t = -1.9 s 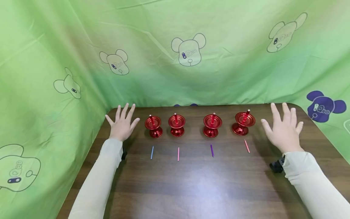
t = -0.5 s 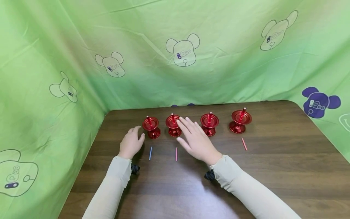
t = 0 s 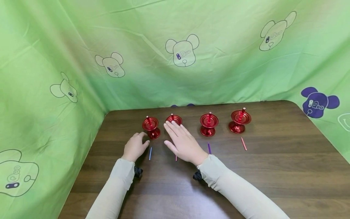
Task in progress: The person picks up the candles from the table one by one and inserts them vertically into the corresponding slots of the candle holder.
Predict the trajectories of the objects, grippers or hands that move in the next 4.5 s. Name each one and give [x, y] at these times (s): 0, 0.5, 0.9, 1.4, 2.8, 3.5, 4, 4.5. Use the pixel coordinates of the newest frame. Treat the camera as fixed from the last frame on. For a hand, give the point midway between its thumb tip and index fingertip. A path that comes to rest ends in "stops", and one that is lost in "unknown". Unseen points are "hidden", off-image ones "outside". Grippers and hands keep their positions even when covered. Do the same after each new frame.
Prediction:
blue candle: [150, 153] [150, 153] [151, 154] [149, 154] [140, 143] [139, 134] [140, 127] [140, 121]
left hand: [157, 139] [161, 146] [161, 148] [159, 149] [150, 138] [149, 128] [149, 121] [149, 115]
right hand: [173, 133] [167, 134] [164, 133] [162, 133] [161, 136] stops

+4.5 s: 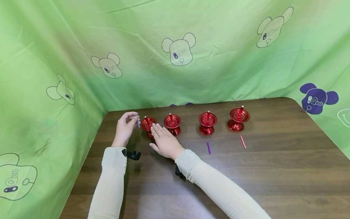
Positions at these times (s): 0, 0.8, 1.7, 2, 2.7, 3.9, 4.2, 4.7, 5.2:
blue candle: [138, 122] [142, 113] stops
left hand: [147, 115] [148, 108] [152, 108] [153, 109] [153, 109] [152, 109] [148, 112] [143, 118] [151, 122]

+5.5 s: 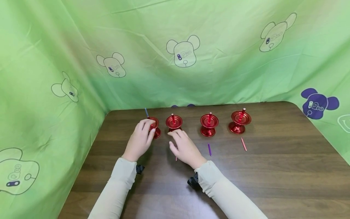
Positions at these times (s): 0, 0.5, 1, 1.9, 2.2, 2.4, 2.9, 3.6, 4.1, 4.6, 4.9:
pink candle: [176, 158] [176, 158] [176, 158] [178, 151] [178, 150] [178, 150] [181, 147] [186, 142] [188, 140] [187, 135] [186, 131]
left hand: [164, 125] [174, 129] [179, 131] [180, 131] unknown
right hand: [178, 138] [184, 143] [186, 149] [189, 151] [188, 151] [189, 151] [191, 147] [194, 140] [195, 134] [195, 129] [194, 126]

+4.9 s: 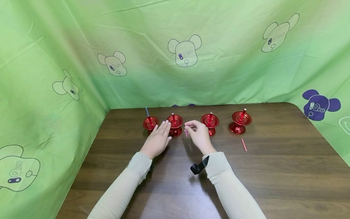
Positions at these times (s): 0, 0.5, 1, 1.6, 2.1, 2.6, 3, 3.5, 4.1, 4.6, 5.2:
pink candle: [186, 131] [182, 123] [181, 116] [176, 110] [174, 109] stops
right hand: [194, 126] [191, 118] [190, 111] [186, 104] [184, 103] [183, 104] [182, 105] [181, 106] [179, 107] [180, 107] [181, 110]

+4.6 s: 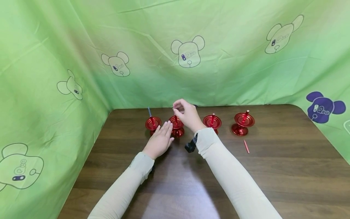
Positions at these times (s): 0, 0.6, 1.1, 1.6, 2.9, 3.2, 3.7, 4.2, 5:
right hand: [183, 108] [183, 111] [184, 109] [193, 111] [222, 136] [223, 139] [222, 144] [221, 147] [223, 149]

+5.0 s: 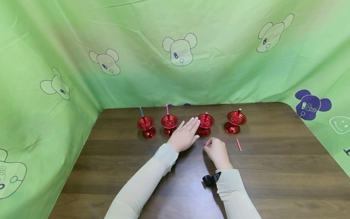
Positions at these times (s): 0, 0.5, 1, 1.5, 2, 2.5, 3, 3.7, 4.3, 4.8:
purple candle: [205, 145] [204, 146] [206, 146] [207, 146] [210, 145] [210, 142] [210, 137] [216, 122] [211, 111] [207, 109]
right hand: [216, 147] [216, 148] [217, 147] [218, 145] [219, 141] [219, 136] [219, 131] [226, 116] [223, 105] [219, 103]

